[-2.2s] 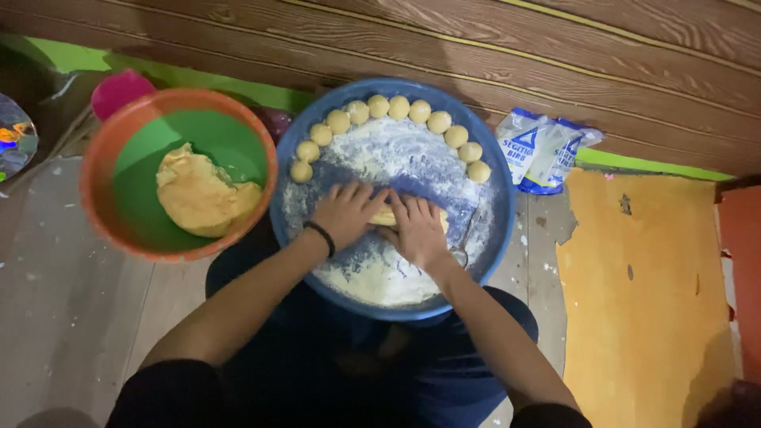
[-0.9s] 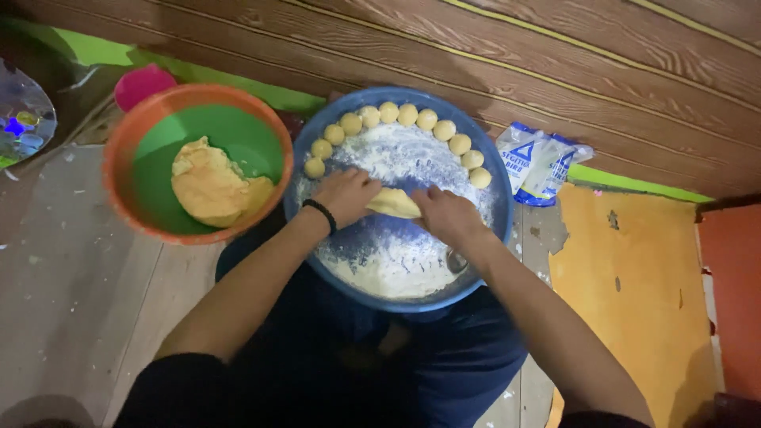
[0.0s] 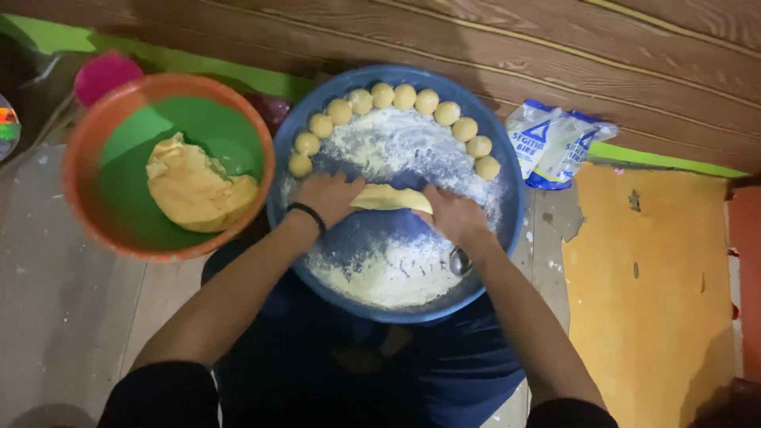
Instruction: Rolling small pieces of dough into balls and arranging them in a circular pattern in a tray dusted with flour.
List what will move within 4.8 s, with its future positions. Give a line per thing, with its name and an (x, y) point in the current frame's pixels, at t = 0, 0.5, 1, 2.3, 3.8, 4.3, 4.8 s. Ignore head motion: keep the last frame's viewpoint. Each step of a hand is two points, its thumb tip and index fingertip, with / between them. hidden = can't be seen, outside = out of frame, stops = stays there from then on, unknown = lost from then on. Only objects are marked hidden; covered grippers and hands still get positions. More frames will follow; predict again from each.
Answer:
long dough log: (389, 199) (391, 203) (358, 197) stops
metal spoon: (460, 256) (460, 256) (460, 256) (439, 202) (433, 199) (424, 192) (425, 198)
left hand: (358, 202)/(359, 181) (395, 209)/(387, 192) (406, 205)/(417, 174) (422, 196)/(408, 182) (422, 196)/(410, 184) (411, 190)/(409, 180) (418, 197)/(408, 184)
right hand: (415, 207)/(431, 198) (443, 217)/(449, 198) (427, 207)/(430, 181) (443, 218)/(445, 213) (441, 232)/(439, 219) (424, 216)/(431, 203) (423, 225)/(426, 220)

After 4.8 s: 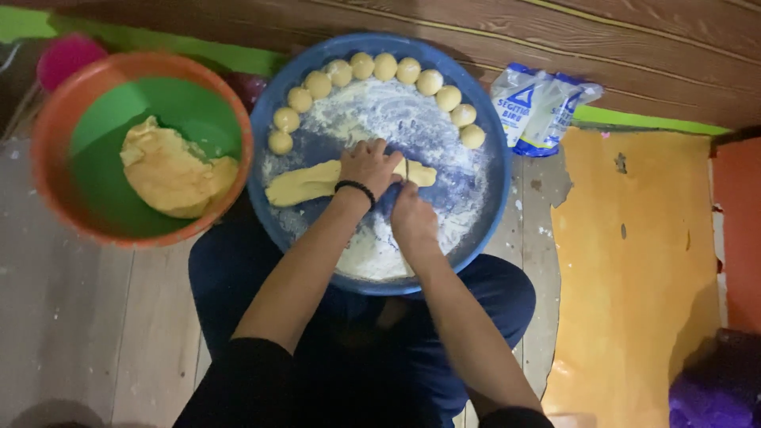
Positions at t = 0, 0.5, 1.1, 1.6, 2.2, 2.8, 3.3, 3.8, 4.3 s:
long dough log: (333, 177) (331, 181) (330, 180) (319, 180) (312, 181) stops
small dough piece: hidden (421, 178) (423, 196) (447, 187) (425, 194) (423, 192) (407, 209) (399, 233) (399, 177)
metal spoon: (407, 175) (409, 189) (415, 212) (465, 198) (464, 171) (452, 181) stops
left hand: (401, 174)/(390, 161) (399, 176)/(388, 163) (393, 181)/(390, 162) (328, 184)/(331, 145) (309, 188)/(302, 163) (322, 190)/(306, 148) (410, 226)/(398, 192) (396, 226)/(389, 210) (390, 214)/(393, 199)
right hand: (407, 203)/(410, 197) (417, 219)/(416, 216) (429, 235)/(427, 234) (469, 216)/(467, 209) (472, 200)/(469, 171) (427, 197)/(422, 178) (419, 216)/(423, 193) (410, 233)/(408, 215) (398, 191)/(408, 165)

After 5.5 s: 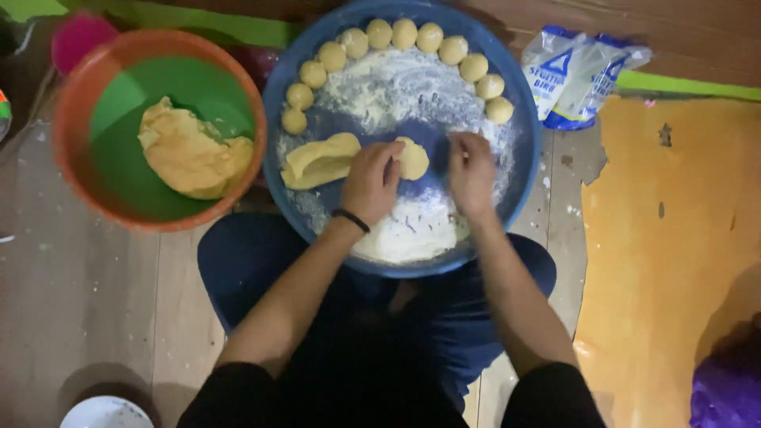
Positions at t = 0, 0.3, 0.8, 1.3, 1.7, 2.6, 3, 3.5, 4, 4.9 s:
metal spoon: (465, 155) (470, 171) (475, 181) (481, 193) stops
left hand: (399, 162)/(404, 146) (414, 183)/(415, 163) (398, 152)/(407, 137) (411, 168)/(411, 176) (404, 175)/(404, 166) (405, 165)/(400, 149) (392, 185)/(408, 155) (397, 188)/(409, 148) (399, 176)/(413, 146) (395, 162)/(400, 146)
right hand: (456, 143)/(454, 135) (453, 201)/(463, 180) (431, 193)/(434, 179) (402, 185)/(405, 178) (412, 181)/(414, 165) (419, 178)/(415, 157) (406, 174)/(412, 168) (413, 171)/(417, 154) (422, 169)/(422, 167) (420, 121)/(411, 141)

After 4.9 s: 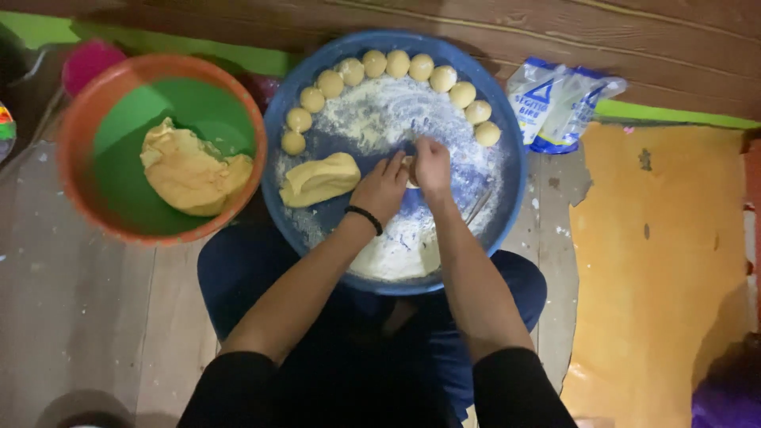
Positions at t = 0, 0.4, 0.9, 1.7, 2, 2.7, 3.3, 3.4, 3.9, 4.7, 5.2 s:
small dough piece: (410, 171) (417, 186) (412, 182) (404, 175) (406, 178) (397, 172) (411, 170) (413, 178) (412, 176) (410, 173) (404, 176)
left hand: (397, 179)/(401, 164) (407, 184)/(403, 189) (394, 170)/(395, 174) (403, 177)/(396, 171) (406, 182)/(399, 189) (397, 193)/(396, 165) (403, 179)/(398, 174) (405, 180)/(399, 180) (389, 140)/(381, 148) (396, 184)/(395, 179) (400, 132)/(392, 158)
right hand: (420, 140)/(412, 159) (428, 180)/(421, 197) (413, 159)/(403, 177) (428, 132)/(438, 158) (425, 154)/(429, 186) (406, 140)/(398, 160) (431, 141)/(416, 170) (432, 141)/(421, 172) (400, 149)/(392, 174) (433, 144)/(427, 169) (415, 159)/(401, 188)

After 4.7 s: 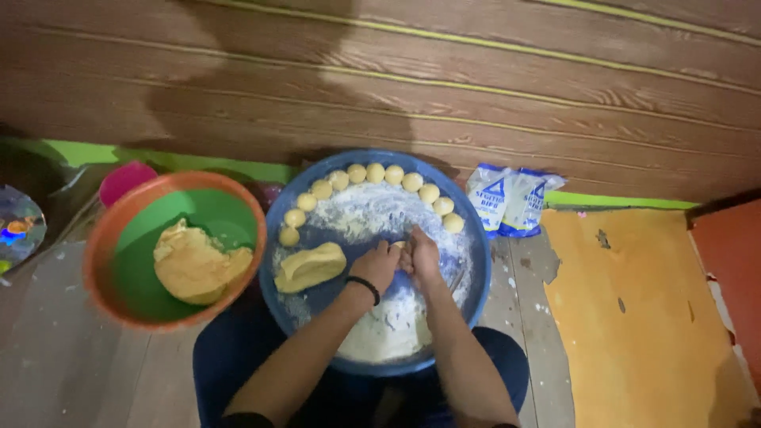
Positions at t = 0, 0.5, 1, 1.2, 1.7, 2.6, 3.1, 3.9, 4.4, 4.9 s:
left hand: (390, 262)/(388, 257) (390, 218)/(385, 240) (396, 270)/(391, 252) (396, 257)/(389, 247) (409, 255)/(397, 260) (398, 264)/(398, 247) (400, 259)/(396, 260) (399, 255)/(393, 248) (399, 255)/(395, 248) (400, 250)/(395, 231)
right hand: (417, 225)/(414, 246) (403, 238)/(393, 263) (402, 220)/(394, 239) (400, 217)/(390, 238) (429, 239)/(420, 265) (404, 219)/(398, 237) (422, 239)/(415, 264) (413, 222)/(405, 235) (427, 227)/(416, 239) (431, 246)/(417, 265)

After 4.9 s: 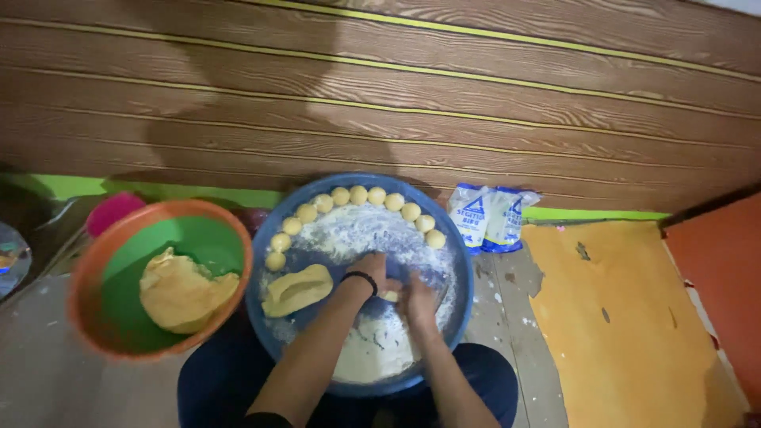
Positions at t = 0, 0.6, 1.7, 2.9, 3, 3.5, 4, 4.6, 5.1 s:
small dough piece: (391, 292) (391, 275) (385, 288) (359, 327) (357, 324) (359, 318) (378, 334) (397, 320) hidden
left hand: (385, 278)/(380, 259) (389, 283)/(391, 270) (378, 278)/(399, 281) (359, 293)/(366, 289) (346, 293)/(366, 300) (371, 299)/(377, 295) (378, 313)/(387, 281) (376, 317)/(384, 298) (329, 279)/(376, 261)
right hand: (415, 273)/(402, 293) (404, 254)/(395, 275) (373, 288)/(378, 263) (362, 340)/(361, 318) (363, 340)/(364, 327) (385, 335)/(387, 310) (395, 293)/(395, 259) (388, 308)/(401, 269) (336, 366)/(344, 309)

